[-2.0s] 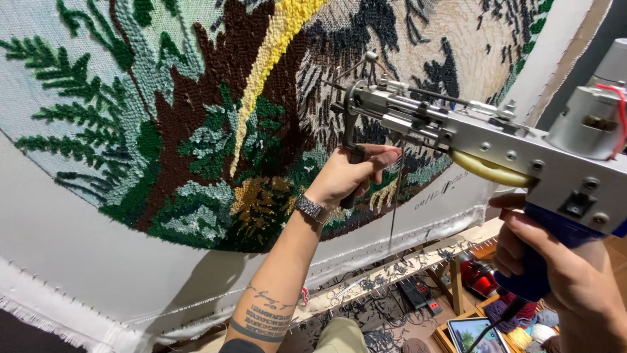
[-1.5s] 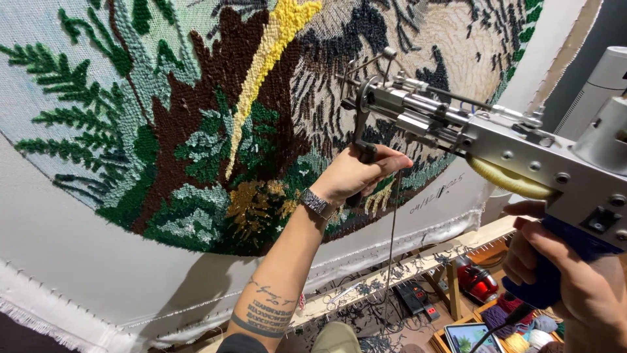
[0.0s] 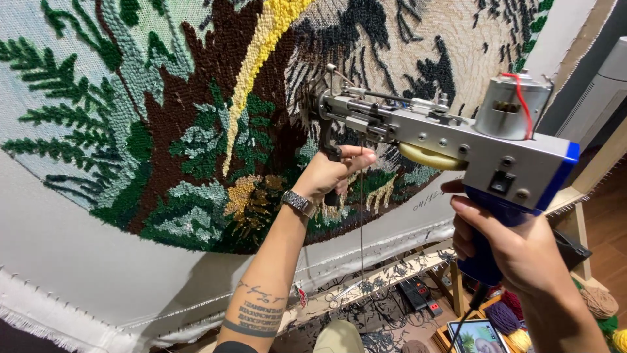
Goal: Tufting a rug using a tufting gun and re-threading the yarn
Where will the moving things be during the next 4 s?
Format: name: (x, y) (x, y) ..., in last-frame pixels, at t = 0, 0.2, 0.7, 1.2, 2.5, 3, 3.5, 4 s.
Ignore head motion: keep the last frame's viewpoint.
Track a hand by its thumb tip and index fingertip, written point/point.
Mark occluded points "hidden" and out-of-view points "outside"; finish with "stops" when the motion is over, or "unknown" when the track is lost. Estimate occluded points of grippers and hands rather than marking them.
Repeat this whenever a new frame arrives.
silver and blue tufting gun: (456, 145) (460, 146) (464, 139) (469, 127) (507, 150) (495, 147) (461, 139) (462, 135)
brown yarn strand: (362, 221) (354, 221) (356, 217) hidden (383, 230) (384, 222) (359, 216) (369, 216)
left hand: (372, 159)/(375, 156) (374, 160)/(375, 157) (370, 153)/(372, 143) (372, 140)/(372, 125) (388, 168)/(394, 169) (389, 164)/(388, 167) (372, 153)/(374, 155) (351, 164)/(369, 152)
right hand: (455, 205)/(458, 206) (458, 203)/(456, 208) (461, 195)/(472, 211) (462, 183)/(462, 193) (509, 215)/(485, 199) (495, 209)/(476, 195) (458, 194)/(449, 198) (459, 192)/(461, 203)

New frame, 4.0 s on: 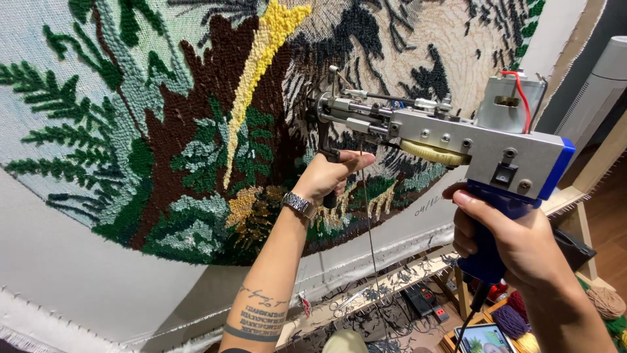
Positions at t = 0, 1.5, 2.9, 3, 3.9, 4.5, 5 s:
silver and blue tufting gun: (458, 140) (468, 134) (561, 153) (552, 155) (495, 150) (451, 138) (465, 142)
brown yarn strand: (369, 224) hidden (395, 225) (394, 227) (371, 233) (358, 227) (361, 230)
left hand: (350, 172)/(367, 159) (366, 160)/(373, 150) (410, 158)/(413, 159) (406, 168)/(410, 171) (392, 173)/(394, 163) (373, 150)/(373, 145) (377, 154)/(375, 149)
right hand: (458, 198)/(461, 209) (469, 191)/(472, 205) (554, 223)/(516, 202) (549, 223)/(515, 206) (503, 211)/(479, 197) (454, 199)/(453, 200) (467, 198)/(472, 210)

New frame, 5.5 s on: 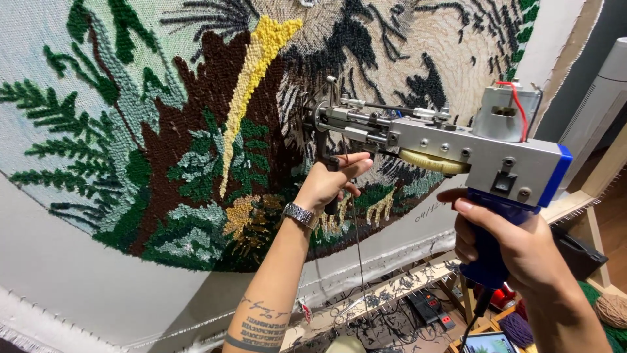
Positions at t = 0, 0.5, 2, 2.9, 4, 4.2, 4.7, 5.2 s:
silver and blue tufting gun: (458, 150) (455, 148) (479, 178) (457, 154) (455, 141) (457, 139) (490, 159) (546, 166)
brown yarn strand: (357, 235) (357, 236) (361, 244) (360, 237) (388, 223) (377, 222) (399, 232) (395, 228)
left hand: (370, 165)/(369, 155) (369, 162)/(369, 154) (368, 168)/(381, 170) (369, 157)/(375, 159) (365, 147)/(368, 139) (366, 144)/(368, 134) (378, 151)/(373, 138) (402, 159)/(405, 161)
right hand: (460, 204)/(459, 212) (455, 204)/(462, 216) (484, 236)/(461, 220) (458, 212)/(462, 208) (455, 198)/(453, 201) (456, 195)/(450, 197) (491, 217)/(467, 202) (538, 231)/(506, 205)

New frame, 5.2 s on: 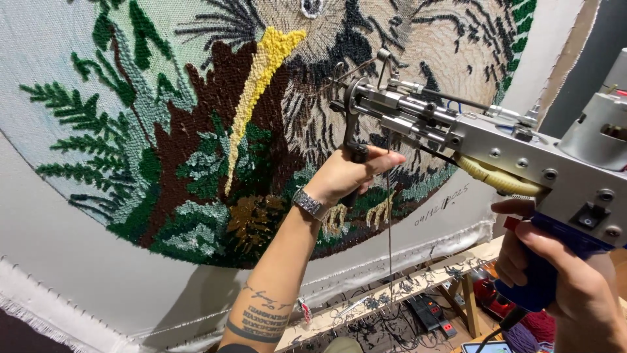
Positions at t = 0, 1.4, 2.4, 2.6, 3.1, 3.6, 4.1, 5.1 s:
silver and blue tufting gun: (531, 169) (540, 176) (493, 154) (486, 152) (506, 182) (512, 187) (486, 185) (462, 175)
brown yarn strand: (390, 226) (393, 226) (367, 237) (367, 239) (372, 245) (376, 249) (369, 251) (364, 242)
left hand: (397, 160)/(401, 163) (314, 93)/(308, 92) (367, 179)/(380, 182) (365, 180)/(379, 182) (374, 196)/(385, 198) (380, 199)/(391, 200) (373, 202)/(380, 202) (371, 187)/(368, 178)
right hand: (524, 231)/(495, 206) (532, 239)/(499, 213) (498, 217)/(469, 200) (492, 214)/(465, 197) (515, 244)/(514, 266) (519, 245)/(490, 222) (496, 235)/(471, 223) (466, 224)/(452, 227)

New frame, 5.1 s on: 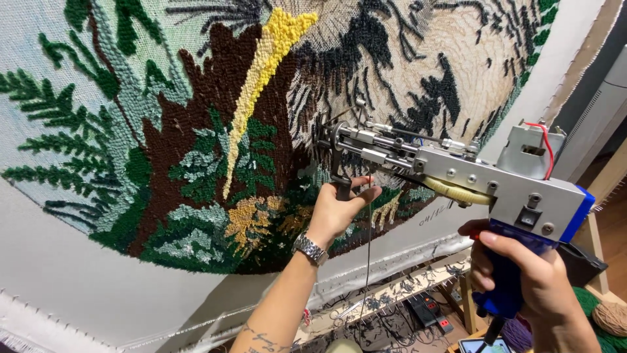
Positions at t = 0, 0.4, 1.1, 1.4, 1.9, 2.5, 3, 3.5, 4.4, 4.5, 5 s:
silver and blue tufting gun: (480, 180) (470, 177) (537, 210) (524, 200) (494, 185) (472, 177) (477, 174) (482, 166) (488, 155) stops
brown yarn strand: (369, 250) (367, 249) (381, 258) (388, 258) (376, 255) (365, 246) (364, 245) (363, 251) (366, 252) stops
left hand: (378, 192)/(373, 180) (375, 184)/(372, 175) (401, 205)/(401, 195) (398, 195)/(396, 191) (384, 187)/(386, 184) (374, 176)/(371, 172) (377, 175)/(376, 171) (376, 180)/(377, 174) (376, 176)/(381, 183) (376, 175)/(368, 201) (370, 171)/(367, 196)
right hand: (486, 235)/(468, 238) (475, 232)/(467, 241) (543, 270)/(504, 251) (532, 262)/(500, 250) (504, 241)/(477, 229) (476, 226)/(459, 222) (482, 224)/(461, 212) (493, 217)/(472, 214) (492, 200)/(478, 197) (489, 201)/(477, 198) (487, 200)/(480, 204)

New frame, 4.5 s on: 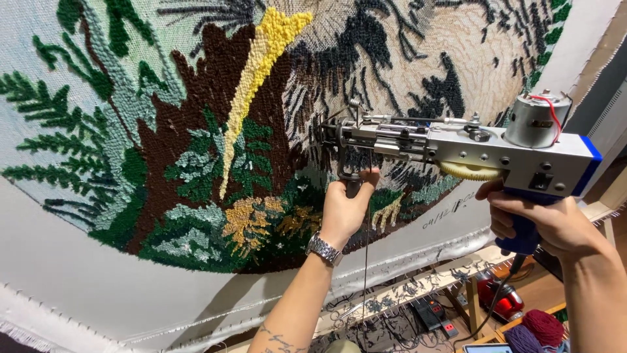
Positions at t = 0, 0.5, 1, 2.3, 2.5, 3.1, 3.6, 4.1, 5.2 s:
silver and blue tufting gun: (494, 155) (491, 155) (494, 145) (606, 203) (615, 206) (592, 211) (607, 225) (575, 223) (511, 193)
brown yarn strand: (366, 253) (368, 251) (371, 237) (422, 255) (430, 244) (417, 246) (417, 255) (394, 264) (365, 271)
left hand: (377, 175)/(368, 202) (371, 171)/(368, 197) (365, 160)/(374, 155) (438, 199)/(451, 191) (403, 198)/(395, 165) (299, 84)/(301, 84) (317, 136)/(312, 137) (390, 222)/(396, 205) (375, 218)/(386, 223)
right hand: (493, 204)/(481, 201) (491, 203)/(483, 207) (492, 200)/(483, 203) (603, 263)/(562, 235) (615, 269)/(575, 239) (602, 271)/(566, 247) (592, 278)/(558, 252) (567, 277)/(533, 254) (519, 251)/(495, 237)

